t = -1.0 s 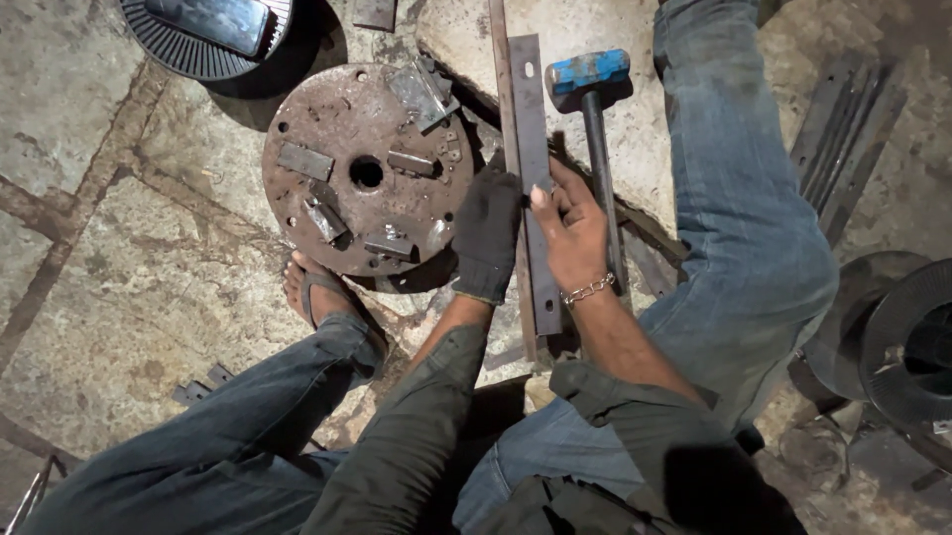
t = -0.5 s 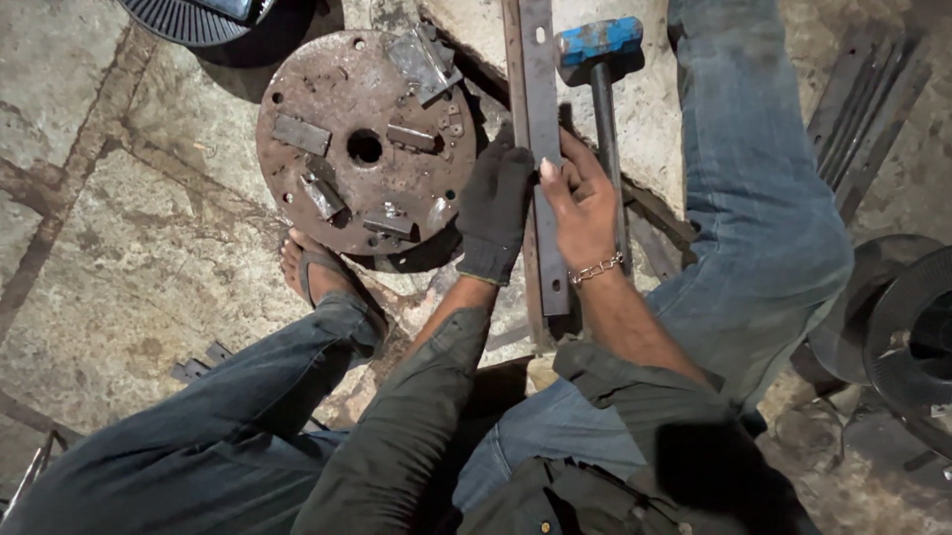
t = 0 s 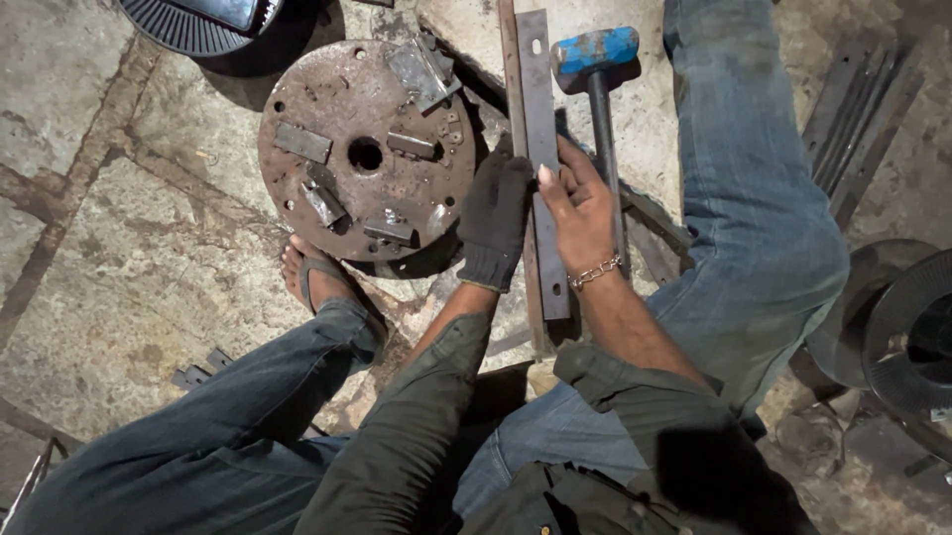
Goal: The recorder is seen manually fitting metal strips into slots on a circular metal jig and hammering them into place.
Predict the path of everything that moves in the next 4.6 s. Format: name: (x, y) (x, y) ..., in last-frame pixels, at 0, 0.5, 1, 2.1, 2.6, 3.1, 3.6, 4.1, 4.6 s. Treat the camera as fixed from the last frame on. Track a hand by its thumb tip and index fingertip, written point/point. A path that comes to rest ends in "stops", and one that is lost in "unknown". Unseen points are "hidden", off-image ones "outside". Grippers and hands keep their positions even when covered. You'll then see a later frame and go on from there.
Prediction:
right hand: (543, 174)/(552, 140) (551, 174)/(554, 144) (555, 175)/(556, 143) (571, 162)/(555, 140) (576, 167)/(550, 143) (573, 168)/(549, 142) (580, 168)/(554, 147) (582, 168)/(549, 147) (570, 172)/(543, 149)

